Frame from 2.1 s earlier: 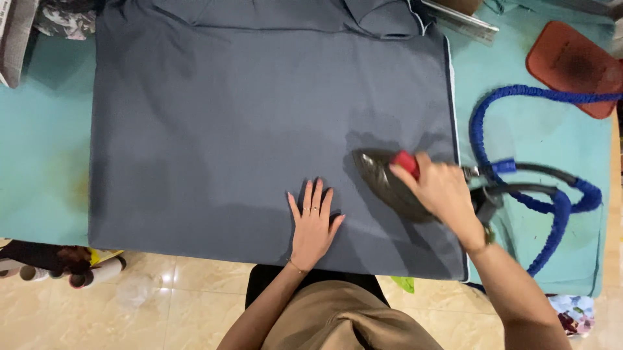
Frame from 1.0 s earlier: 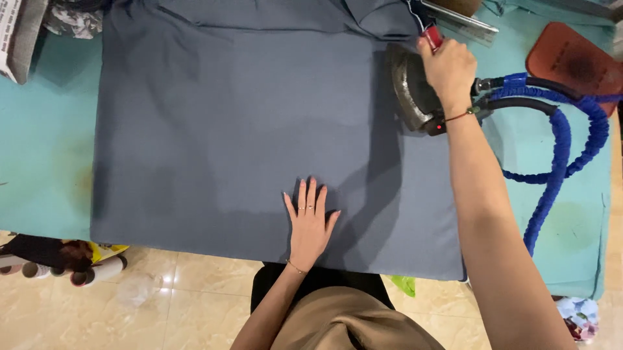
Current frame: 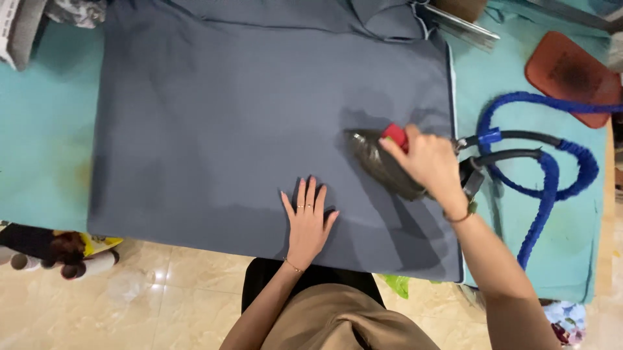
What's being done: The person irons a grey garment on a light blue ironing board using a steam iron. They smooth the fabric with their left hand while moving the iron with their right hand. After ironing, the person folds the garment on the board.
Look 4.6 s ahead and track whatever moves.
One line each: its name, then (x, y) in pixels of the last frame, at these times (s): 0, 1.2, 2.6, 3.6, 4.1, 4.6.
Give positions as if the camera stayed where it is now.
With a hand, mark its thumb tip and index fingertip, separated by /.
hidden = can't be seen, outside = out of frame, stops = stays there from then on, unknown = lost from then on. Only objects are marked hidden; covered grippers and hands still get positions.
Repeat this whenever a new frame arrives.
steam iron with red handle: (394, 162) (329, 156) (383, 160) (441, 92) (442, 98) (454, 107)
left hand: (336, 213)/(321, 187) (271, 212)/(252, 183) (320, 240)/(324, 209) (347, 213)/(335, 182) (351, 210)/(336, 180) (344, 201)/(327, 175)
right hand: (383, 142)/(411, 142) (316, 134)/(347, 136) (378, 130)/(402, 143) (441, 47)/(460, 59) (439, 61)/(460, 68) (445, 78)/(467, 76)

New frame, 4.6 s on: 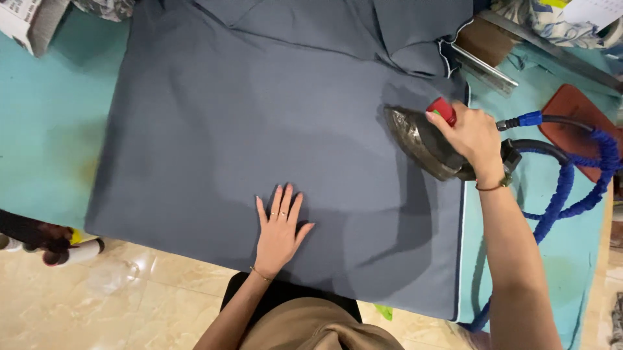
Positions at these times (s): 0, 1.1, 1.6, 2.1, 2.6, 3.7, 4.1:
steam iron with red handle: (435, 143) (336, 203) (254, 120) (247, 75) (246, 76) (180, 159) (163, 124)
left hand: (313, 223)/(299, 194) (248, 193)/(224, 172) (133, 200)/(102, 191) (119, 193)/(94, 185) (111, 192)/(87, 182) (95, 180)/(86, 170) (96, 181)/(88, 171)
right hand: (429, 113)/(452, 114) (326, 207)/(346, 191) (227, 96)/(260, 93) (220, 40)/(252, 41) (217, 40)/(252, 45) (155, 151)/(185, 140) (130, 102)/(168, 98)

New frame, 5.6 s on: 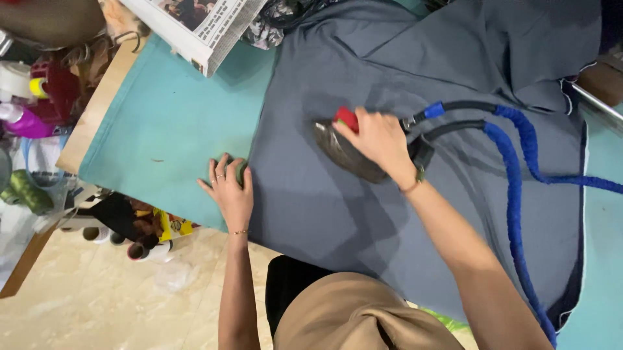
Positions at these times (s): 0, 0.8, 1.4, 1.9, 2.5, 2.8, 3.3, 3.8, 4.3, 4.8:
steam iron with red handle: (355, 148) (321, 172) (312, 101) (309, 98) (300, 152) (304, 142) (312, 112) (281, 189) (312, 123) (312, 146)
small reddish-brown scrap strip: hidden hidden hidden hidden hidden (267, 112) (211, 124) stops
left hand: (247, 169)/(241, 162) (255, 179)/(249, 172) (257, 183)/(248, 172) (250, 182)/(241, 170) (258, 129)/(255, 112) (255, 120)/(253, 117) (178, 146)/(169, 129) (221, 184)/(213, 168) (221, 184)/(214, 167) (240, 188)/(234, 172)
right hand: (335, 125)/(360, 123) (295, 153)/(319, 152) (298, 62)/(323, 73) (297, 59)/(321, 71) (288, 124)/(315, 133) (293, 112)/(321, 123) (301, 73)/(327, 85) (264, 181)/(291, 178) (297, 92)/(325, 102) (302, 116)/(329, 125)

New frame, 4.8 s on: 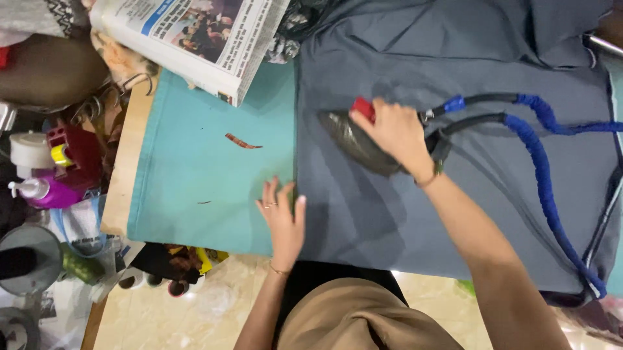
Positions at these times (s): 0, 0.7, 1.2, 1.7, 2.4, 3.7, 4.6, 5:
steam iron with red handle: (367, 140) (433, 131) (456, 135) (474, 135) (537, 153) (539, 133) (562, 220) (597, 177)
left hand: (302, 198)/(292, 184) (377, 228)/(370, 206) (415, 204)/(404, 175) (420, 198)/(409, 171) (450, 203)/(439, 179) (447, 205)/(433, 179) (432, 226)/(414, 200) (493, 231)/(482, 200)
right hand: (353, 112)/(380, 115) (423, 102)/(445, 105) (445, 111)/(469, 110) (466, 111)/(490, 113) (529, 133)/(554, 133) (535, 103)/(560, 106) (559, 208)/(585, 207) (598, 153)/(621, 156)

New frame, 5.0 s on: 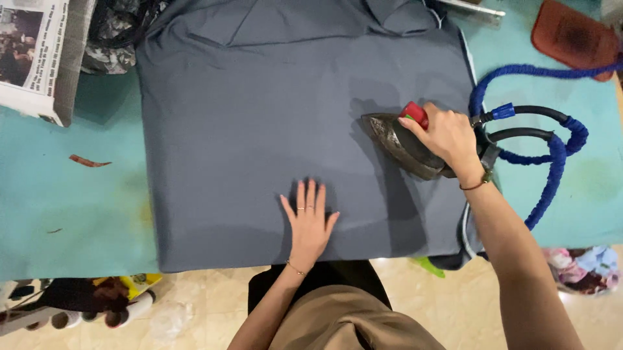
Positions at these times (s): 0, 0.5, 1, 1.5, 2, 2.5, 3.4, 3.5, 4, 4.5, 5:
steam iron with red handle: (411, 143) (420, 92) (447, 75) (456, 69) (451, 91) (444, 104) (399, 135) (397, 130) (436, 109) (447, 119) (449, 110)
left hand: (337, 213)/(320, 186) (365, 193)/(346, 168) (358, 192)/(337, 168) (358, 191)/(337, 168) (358, 191)/(339, 167) (357, 191)/(338, 167) (360, 192)/(343, 170) (364, 193)/(346, 172) (363, 200)/(348, 176) (426, 241)/(419, 214) (486, 313)/(507, 283)
right hand: (402, 120)/(427, 118) (410, 54)/(434, 59) (443, 30)/(464, 44) (455, 19)/(476, 36) (451, 50)/(478, 59) (442, 68)/(466, 80) (386, 112)/(414, 113) (385, 103)/(412, 106) (436, 71)/(460, 79) (448, 82)/(471, 91) (448, 72)/(473, 78)

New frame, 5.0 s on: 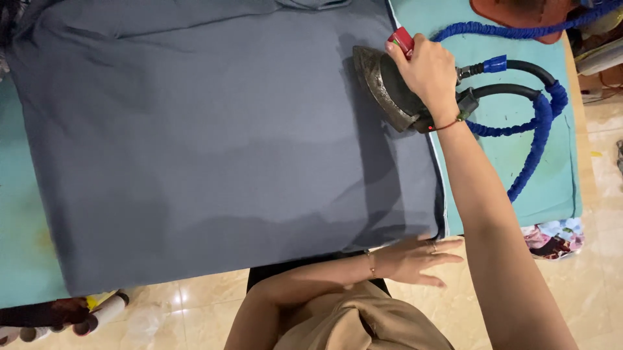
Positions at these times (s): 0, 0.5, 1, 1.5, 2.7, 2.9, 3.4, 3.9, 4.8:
steam iron with red handle: (394, 87) (398, 115) (422, 160) (412, 129) (403, 53) (403, 53) (390, 106) (364, 122) (381, 58)
left hand: (442, 288)/(461, 257) (414, 251)/(428, 215) (402, 241)/(407, 229) (382, 218)/(383, 195) (382, 212)/(383, 190) (381, 213)/(383, 191) (365, 205)/(364, 183) (310, 184)/(292, 158) (299, 182)/(279, 158)
right hand: (389, 46)/(415, 52) (393, 82)/(420, 87) (421, 134)/(448, 144) (410, 96)/(434, 107) outside/(420, 14) (398, 0)/(421, 16) (384, 69)/(411, 78) (355, 90)/(382, 97) (374, 7)/(396, 23)

